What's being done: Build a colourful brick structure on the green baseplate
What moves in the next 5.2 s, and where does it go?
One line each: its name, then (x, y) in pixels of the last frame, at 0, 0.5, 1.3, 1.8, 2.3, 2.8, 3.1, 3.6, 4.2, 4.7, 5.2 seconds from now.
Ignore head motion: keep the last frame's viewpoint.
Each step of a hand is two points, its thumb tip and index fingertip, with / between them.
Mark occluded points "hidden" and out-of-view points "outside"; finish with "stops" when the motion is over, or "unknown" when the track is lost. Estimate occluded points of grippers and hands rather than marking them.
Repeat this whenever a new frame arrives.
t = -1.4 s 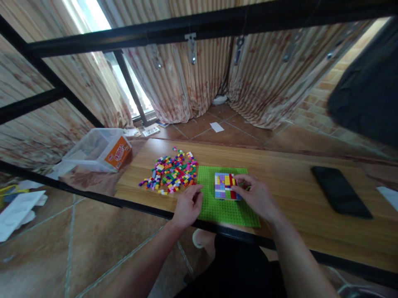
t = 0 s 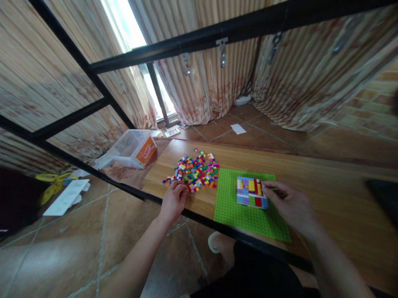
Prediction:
small yellow brick: hidden (243, 187) (307, 176) (294, 175) hidden hidden hidden hidden hidden hidden (288, 187)
left hand: (185, 190)/(188, 192) (239, 189)/(245, 186) (252, 175)/(257, 182) (259, 178)/(260, 183) (257, 177)/(259, 181) (257, 179)/(258, 182) (254, 177)/(258, 173) (244, 187)/(255, 180) (251, 188)/(256, 184) (251, 189)/(254, 187) (227, 194)/(234, 183)
right hand: (263, 187)/(260, 185) (248, 192)/(241, 186) (309, 174)/(303, 176) (296, 174)/(291, 176) unknown

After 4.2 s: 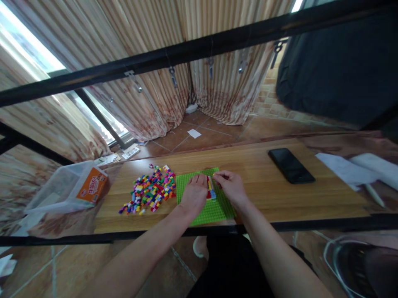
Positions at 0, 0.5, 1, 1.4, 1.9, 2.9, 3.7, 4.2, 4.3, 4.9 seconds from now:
small yellow brick: hidden hidden (223, 176) (217, 182) (211, 182) (211, 181) stops
left hand: (202, 187)/(206, 182) (203, 188)/(206, 185) (184, 200)/(188, 188) (194, 206)/(190, 190) (213, 205)/(214, 193) (212, 203)/(215, 191) (209, 203)/(213, 191) (208, 201)/(211, 187) (209, 200)/(210, 185) (213, 199)/(210, 184)
right hand: (213, 175)/(213, 177) (222, 179)/(224, 179) (222, 177)/(220, 175) (216, 182)/(217, 182) (210, 181)/(211, 182) (210, 178)/(212, 180) (208, 179)/(211, 181) stops

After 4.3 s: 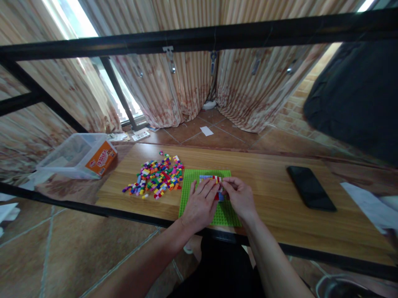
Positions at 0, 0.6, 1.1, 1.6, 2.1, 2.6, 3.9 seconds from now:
small yellow brick: (220, 180) (220, 180) (231, 179) (234, 177) (236, 179) (234, 178) (228, 178)
left hand: (216, 201)/(221, 186) (220, 201)/(220, 185) (216, 201)/(217, 182) (223, 203)/(218, 177) (228, 204)/(222, 176) (228, 204)/(222, 177) (188, 204)/(185, 182)
right hand: (221, 180)/(221, 182) (221, 179)/(220, 182) (231, 177)/(230, 178) (233, 176)/(233, 177) (233, 179)/(235, 176) (231, 180)/(233, 177) (226, 181)/(225, 179)

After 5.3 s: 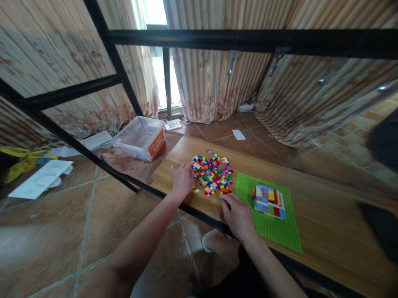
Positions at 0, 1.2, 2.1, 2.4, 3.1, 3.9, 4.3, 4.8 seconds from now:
long light blue brick: hidden (252, 206) (285, 202) (283, 202) (283, 201) (283, 201) (282, 201) (283, 204)
left hand: (190, 170)/(195, 165) (253, 206)/(247, 212) (223, 193)/(223, 194) (226, 194)/(224, 194) (226, 194)/(224, 194) (225, 193)/(224, 194) (225, 193)/(224, 193) (242, 193)/(241, 192)
right hand: (223, 200)/(217, 201) (246, 216)/(250, 196) (283, 205)/(281, 189) (280, 204)/(278, 189) (280, 207)/(277, 190) (281, 208)/(277, 190) (279, 207)/(276, 191) (294, 201)/(293, 188)

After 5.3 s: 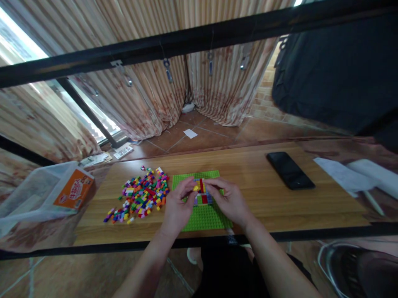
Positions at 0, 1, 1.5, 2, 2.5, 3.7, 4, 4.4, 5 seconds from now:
small yellow brick: (197, 188) (212, 175) (205, 179) stops
left hand: (197, 191)/(195, 179) (202, 173)/(205, 166) (199, 178)/(204, 171) (205, 180)/(206, 172) (204, 180)/(206, 172) (149, 210)/(153, 204) (156, 210)/(159, 205) (158, 206)/(161, 204) (160, 200)/(164, 199)
right hand: (208, 187)/(201, 185) (214, 176)/(210, 176) (207, 179)/(201, 181) (206, 179)/(203, 180) (209, 175)/(205, 175) (218, 175)/(217, 177) (218, 176)/(217, 178) (217, 176)/(215, 177) (216, 174)/(214, 175)

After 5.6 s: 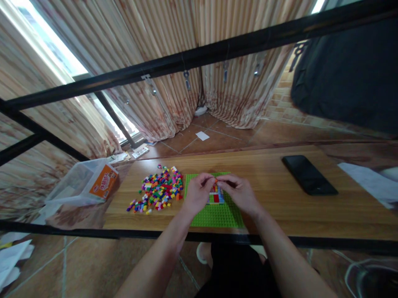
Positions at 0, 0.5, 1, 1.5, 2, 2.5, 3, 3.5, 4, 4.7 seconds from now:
left hand: (214, 180)/(216, 183) (205, 180)/(208, 176) (209, 186)/(213, 179) (210, 186)/(213, 180) (210, 187)/(214, 180) (211, 189)/(219, 180) (210, 190)/(219, 179) (219, 194)/(217, 183) (222, 197)/(223, 184) (211, 177)/(218, 170)
right hand: (218, 183)/(214, 182) (223, 178)/(222, 180) (221, 180)/(220, 181) (223, 179)/(221, 182) (222, 180)/(220, 182) (222, 180)/(218, 184) (221, 179)/(218, 185) (224, 179)/(221, 183) (226, 179)/(222, 183) (223, 182)/(220, 185)

